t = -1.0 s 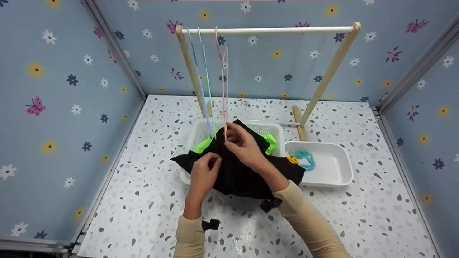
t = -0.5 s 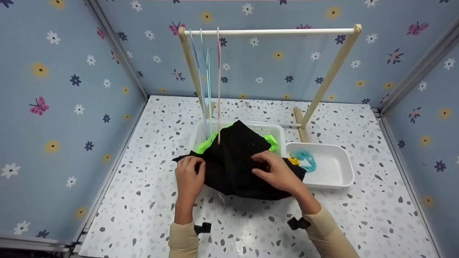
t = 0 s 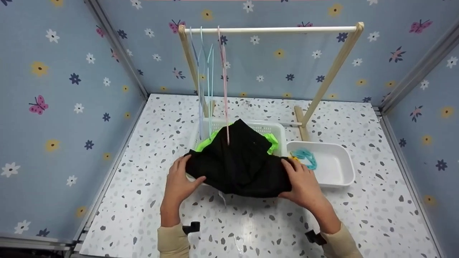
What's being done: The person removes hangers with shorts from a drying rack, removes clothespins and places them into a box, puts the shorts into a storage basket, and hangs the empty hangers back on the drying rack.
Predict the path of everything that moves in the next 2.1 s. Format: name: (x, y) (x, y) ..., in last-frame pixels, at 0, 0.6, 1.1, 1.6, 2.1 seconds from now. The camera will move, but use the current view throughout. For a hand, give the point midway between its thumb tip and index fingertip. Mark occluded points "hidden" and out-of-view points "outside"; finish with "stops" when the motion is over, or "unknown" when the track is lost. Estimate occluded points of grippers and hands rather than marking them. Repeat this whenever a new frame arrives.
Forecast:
black shorts: (240, 163) (240, 160) (240, 155) stops
left hand: (194, 162) (192, 163) (201, 153) (221, 159) (221, 161)
right hand: (274, 174) (275, 172) (271, 145) (250, 154) (249, 161)

